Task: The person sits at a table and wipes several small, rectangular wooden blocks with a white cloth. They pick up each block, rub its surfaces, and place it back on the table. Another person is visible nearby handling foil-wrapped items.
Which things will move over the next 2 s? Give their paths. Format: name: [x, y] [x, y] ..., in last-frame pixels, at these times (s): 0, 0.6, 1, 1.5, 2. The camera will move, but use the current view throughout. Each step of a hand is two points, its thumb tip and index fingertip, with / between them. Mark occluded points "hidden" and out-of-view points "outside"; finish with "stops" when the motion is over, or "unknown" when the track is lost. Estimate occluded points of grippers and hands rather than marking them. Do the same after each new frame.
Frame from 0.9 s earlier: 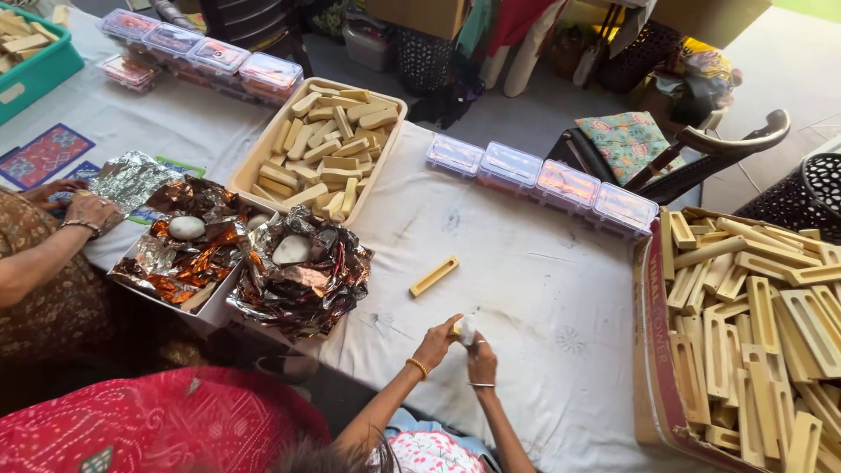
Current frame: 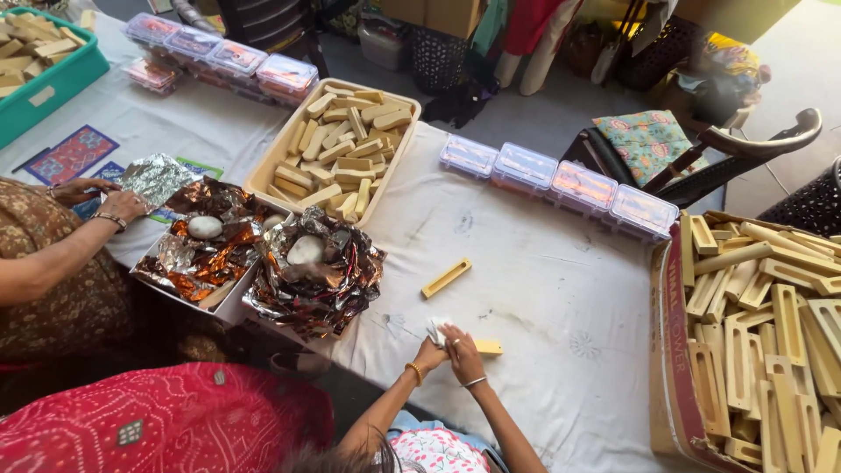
small rectangular wooden block: [476, 346] [478, 353] [476, 346] [469, 341] [510, 348]
white cloth: [439, 330] [465, 334] [501, 329] [486, 330] [479, 332]
left hand: [455, 346]/[453, 335] [455, 334]/[461, 334] [453, 336]/[459, 337] [453, 330]/[462, 338] [467, 332]/[471, 326]
right hand: [454, 342]/[448, 326] [462, 352]/[461, 332] [507, 344]/[505, 332] [486, 346]/[486, 327] [479, 349]/[480, 332]

